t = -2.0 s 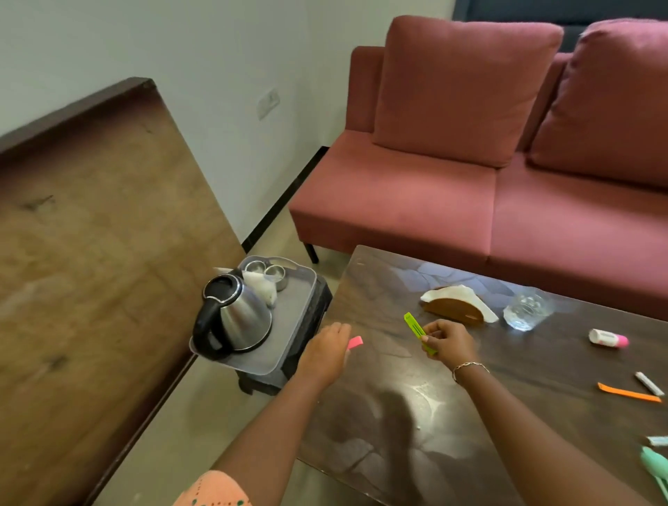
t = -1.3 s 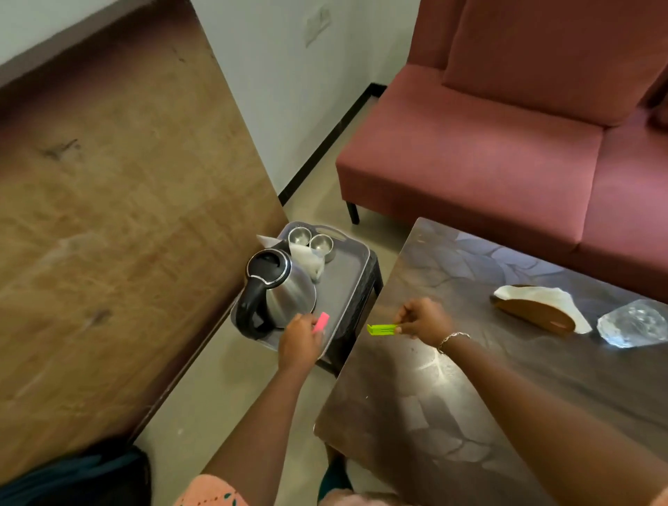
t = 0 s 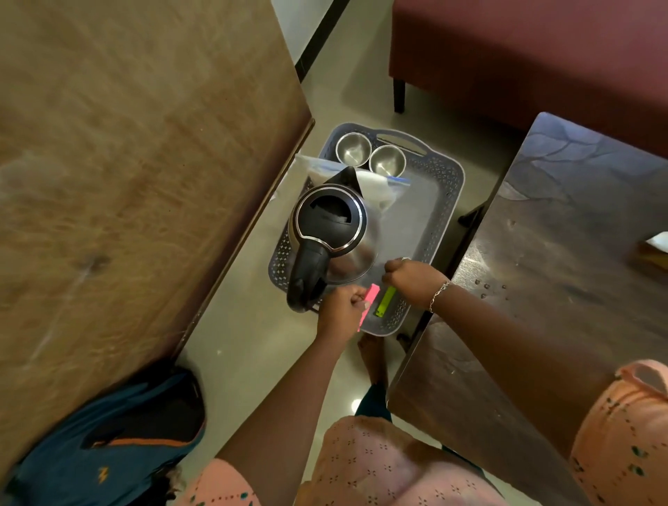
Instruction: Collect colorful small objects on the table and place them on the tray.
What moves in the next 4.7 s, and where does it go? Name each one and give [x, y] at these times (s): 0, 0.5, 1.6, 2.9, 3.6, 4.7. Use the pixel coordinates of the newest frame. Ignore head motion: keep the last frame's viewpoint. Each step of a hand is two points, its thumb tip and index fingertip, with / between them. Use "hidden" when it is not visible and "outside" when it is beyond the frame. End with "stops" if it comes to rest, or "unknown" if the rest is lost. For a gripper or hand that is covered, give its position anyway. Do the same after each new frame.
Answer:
pink bag clip: [368, 304] [382, 289] hidden [389, 298] stops
left hand: [361, 304]/[365, 294] [378, 284]/[377, 288] [418, 307]/[411, 274] outside outside outside
right hand: [401, 282]/[387, 280] [426, 275]/[411, 270] [490, 324]/[496, 284] outside outside outside

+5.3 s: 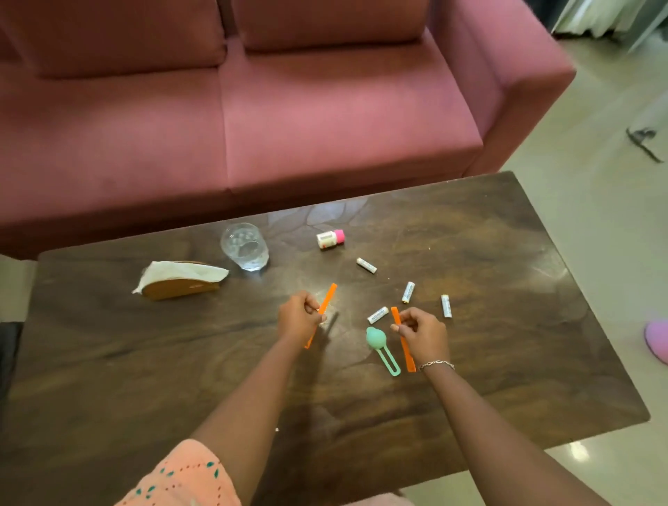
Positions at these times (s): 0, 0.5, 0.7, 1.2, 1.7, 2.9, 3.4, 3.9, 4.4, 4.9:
long orange bag clip: [320, 312] [119, 364] outside outside outside outside stops
long orange bag clip: [403, 339] [227, 384] [124, 416] outside outside outside outside outside outside outside
left hand: [318, 319]/[315, 309] [124, 361]/[113, 361] outside outside outside outside outside outside outside outside
right hand: [390, 328]/[390, 325] [226, 365]/[225, 364] [126, 392]/[118, 391] outside outside outside outside outside outside outside/[2, 416]

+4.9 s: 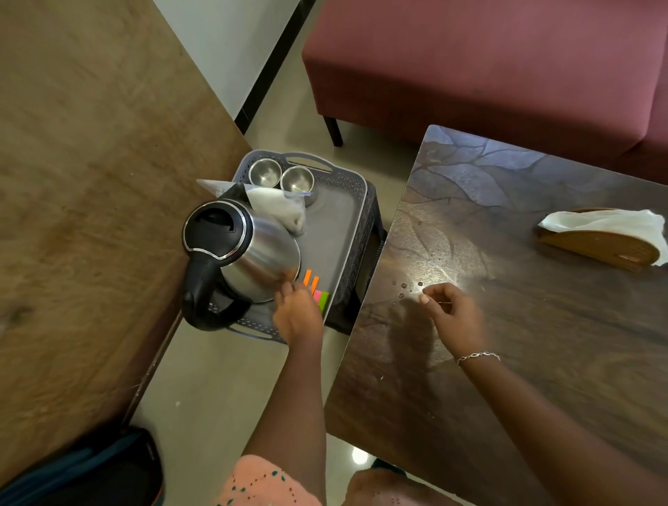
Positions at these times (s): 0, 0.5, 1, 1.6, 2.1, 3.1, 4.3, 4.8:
small white bottle with pink cap: outside outside outside outside outside outside [325, 247] [330, 270]
mint green plastic scoop: hidden hidden outside outside outside outside [442, 262] [412, 241]
left hand: [303, 291]/[298, 288] [467, 324]/[439, 279] outside outside outside outside [325, 258]/[322, 243] [323, 275]/[324, 264]
right hand: [419, 295]/[420, 293] [536, 318]/[560, 271] outside outside outside outside [437, 273]/[434, 249] [403, 247]/[404, 226]

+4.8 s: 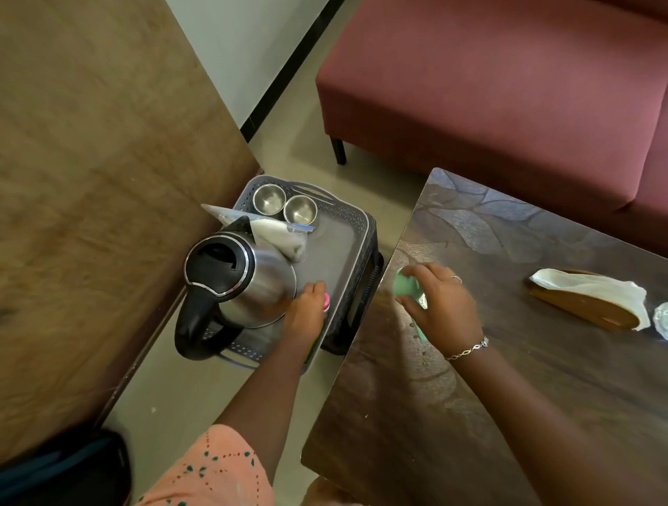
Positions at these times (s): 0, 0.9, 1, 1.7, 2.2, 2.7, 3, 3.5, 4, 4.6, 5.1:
mint green plastic scoop: [410, 292] [337, 256] [329, 254] [309, 275] [309, 270] [312, 263] stops
left hand: [318, 307]/[320, 295] [309, 320]/[313, 292] [308, 322]/[312, 292] [319, 339]/[303, 325] [314, 337]/[303, 321] [392, 342]/[362, 301] [535, 373]/[511, 320] outside outside outside outside
right hand: [401, 297]/[404, 276] [325, 239]/[334, 229] [319, 241]/[331, 231] [306, 257]/[315, 245] [320, 259]/[323, 246] [399, 293]/[407, 246] [539, 354]/[560, 302] outside outside outside outside

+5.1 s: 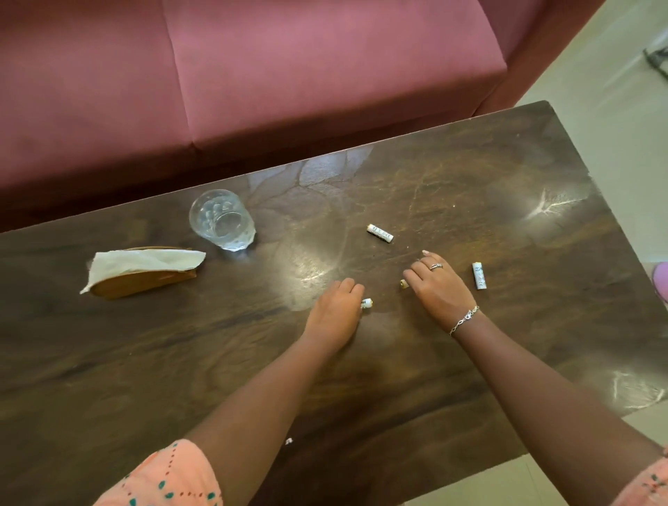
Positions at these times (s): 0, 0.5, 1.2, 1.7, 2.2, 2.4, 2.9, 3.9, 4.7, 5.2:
white battery: [365, 304] [165, 375] outside outside outside outside stops
white battery: [405, 283] [233, 346] outside outside outside outside outside outside stops
left hand: [350, 301]/[351, 297] [156, 384]/[157, 370] outside outside outside outside outside [62, 407]/[10, 378] [352, 253]/[357, 227] [373, 236]/[378, 228]
right hand: [413, 275]/[412, 286] [242, 345]/[244, 351] outside outside outside outside outside [90, 386]/[61, 359] [472, 272]/[486, 269] [471, 270]/[477, 265]

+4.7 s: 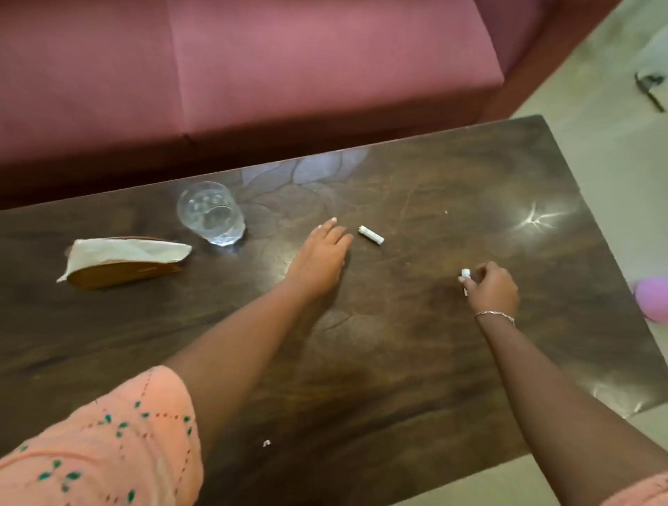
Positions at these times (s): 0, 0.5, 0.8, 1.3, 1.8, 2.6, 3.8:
white battery: [371, 235] [378, 241] [358, 269] [217, 321] outside outside outside
white battery: [466, 279] [467, 271] [436, 271] [266, 287] outside outside outside
left hand: [342, 253]/[349, 228] [364, 237]/[370, 230] [342, 259]/[350, 257] [181, 342]/[192, 332] outside outside outside
right hand: [461, 278]/[475, 276] [460, 276]/[466, 272] [433, 277]/[437, 272] [296, 280]/[299, 276] [73, 339]/[74, 328] outside outside

